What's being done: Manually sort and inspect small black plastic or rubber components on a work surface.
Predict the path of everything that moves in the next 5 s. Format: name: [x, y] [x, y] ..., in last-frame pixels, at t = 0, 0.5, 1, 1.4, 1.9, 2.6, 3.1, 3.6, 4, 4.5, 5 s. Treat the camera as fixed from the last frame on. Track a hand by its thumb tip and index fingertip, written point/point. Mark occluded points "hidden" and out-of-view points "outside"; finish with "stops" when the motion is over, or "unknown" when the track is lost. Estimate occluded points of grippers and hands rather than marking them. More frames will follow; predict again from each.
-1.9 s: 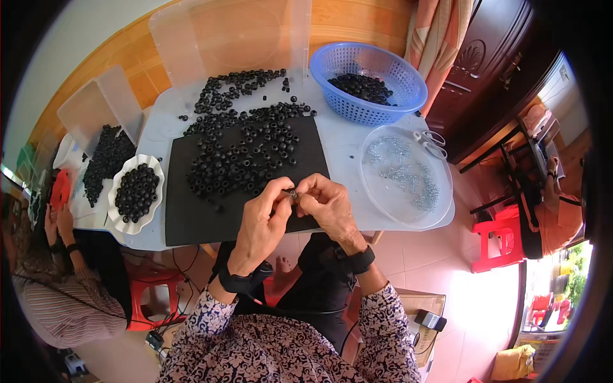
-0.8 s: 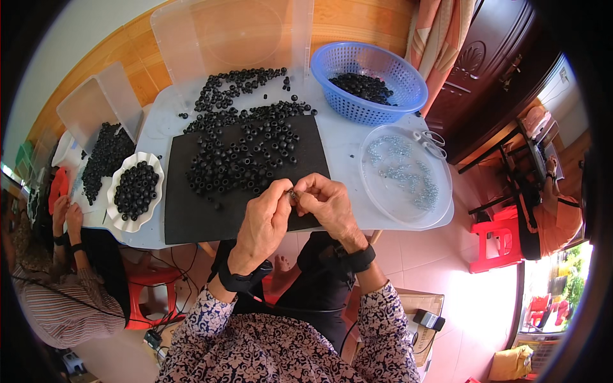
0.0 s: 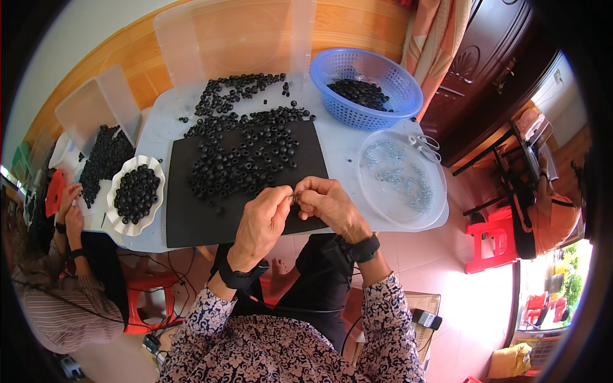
left hand: [285, 201]/[290, 191] [288, 204]/[293, 191] [290, 199]/[292, 194] [287, 201]/[288, 191] [290, 198]/[295, 202] [293, 203]/[293, 191] [286, 195]/[291, 203] [287, 205]/[292, 189] [294, 204]/[296, 199] [289, 202]/[291, 192] [286, 204]/[291, 194]

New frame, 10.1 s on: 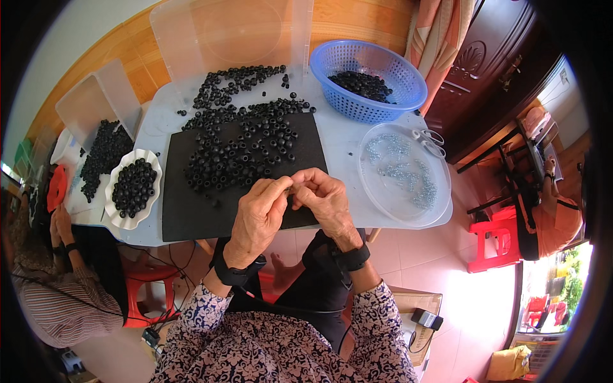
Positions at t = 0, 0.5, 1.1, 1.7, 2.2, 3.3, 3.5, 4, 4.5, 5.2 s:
left hand: [283, 193]/[290, 179] [281, 194]/[287, 179] [282, 192]/[285, 179] [281, 193]/[285, 180] [284, 194]/[287, 187] [286, 191]/[286, 192] [286, 190]/[288, 195] [286, 200]/[287, 189] [283, 194]/[283, 182] [283, 194]/[286, 188]

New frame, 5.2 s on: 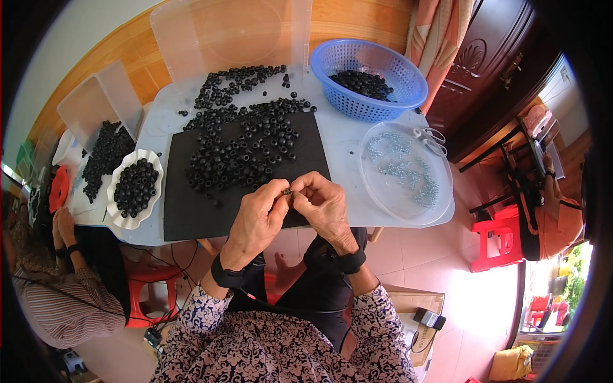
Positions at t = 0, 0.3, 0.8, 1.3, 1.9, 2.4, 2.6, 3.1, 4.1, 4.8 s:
small metal spring: [287, 192] [292, 191] [295, 178] [291, 177] [291, 180] [304, 177] stops
black plastic barrel bead: hidden hidden [267, 190] hidden hidden hidden hidden hidden [259, 205] [253, 200]
left hand: [284, 193]/[287, 188] [277, 190]/[278, 186] [267, 195]/[265, 182] [254, 201]/[260, 199] [231, 203]/[241, 204] [248, 199]/[251, 193] [261, 195]/[259, 183] [261, 202]/[259, 186] [256, 213]/[254, 197] [254, 206]/[251, 198]
right hand: [294, 193]/[294, 191] [296, 193]/[294, 191] [306, 180]/[305, 177] [307, 174]/[301, 177] [300, 175]/[296, 181] [276, 207]/[278, 203] [274, 209]/[277, 205] [272, 213]/[274, 207] [265, 211]/[268, 201] [297, 196]/[297, 189]

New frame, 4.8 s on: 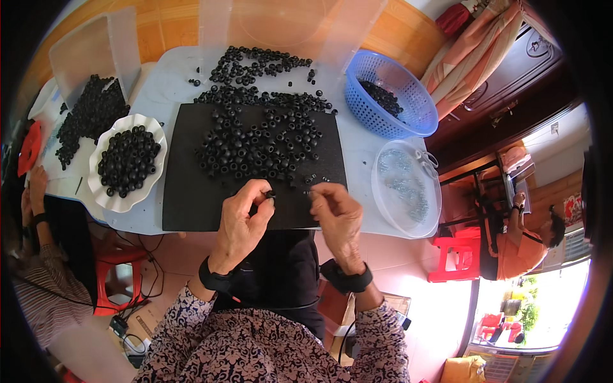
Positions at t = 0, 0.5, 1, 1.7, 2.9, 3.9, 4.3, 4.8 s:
small metal spring: [326, 179] [322, 176] [295, 197] [278, 205] hidden hidden hidden hidden
black plastic barrel bead: [270, 194] [271, 196] [281, 204] [277, 208] [259, 210] [262, 200] stops
small black plastic plunger: hidden hidden hidden hidden [256, 172] [267, 199] stops
left hand: [269, 202]/[269, 192] [270, 201]/[269, 193] [280, 211]/[281, 202] [277, 213]/[277, 205] [256, 218]/[258, 209] [262, 206]/[264, 201] stops
right hand: [313, 197]/[313, 189] [326, 178]/[325, 172] [299, 201]/[300, 192] [285, 209]/[285, 199] [262, 178]/[257, 167] [272, 198]/[267, 190] stops

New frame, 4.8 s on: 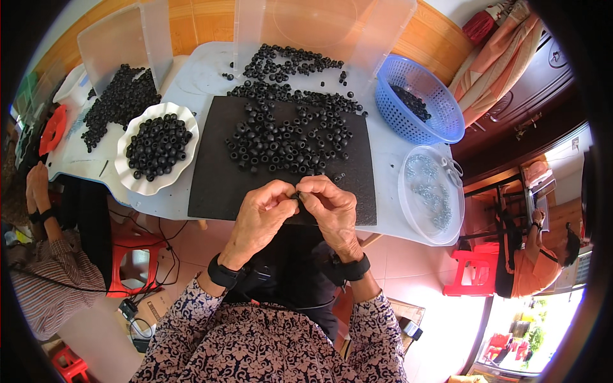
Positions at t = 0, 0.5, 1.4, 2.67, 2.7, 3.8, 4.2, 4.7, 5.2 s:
black plastic barrel bead: hidden hidden hidden hidden hidden [298, 165] [294, 163] [276, 192] [278, 195]
left hand: [294, 202]/[297, 197] [293, 199]/[297, 194] [295, 200]/[298, 196] [293, 196]/[296, 196] [293, 195]/[297, 194] [282, 197]/[284, 199] [282, 194]/[282, 187] [277, 198]/[278, 186] [279, 201]/[280, 192]
right hand: [305, 194]/[300, 184] [302, 194]/[297, 185] [305, 194]/[301, 182] [290, 201]/[296, 183] [289, 202]/[295, 183] [309, 166]/[302, 157] [296, 170]/[290, 154] [285, 192]/[283, 185] [340, 193]/[336, 185]

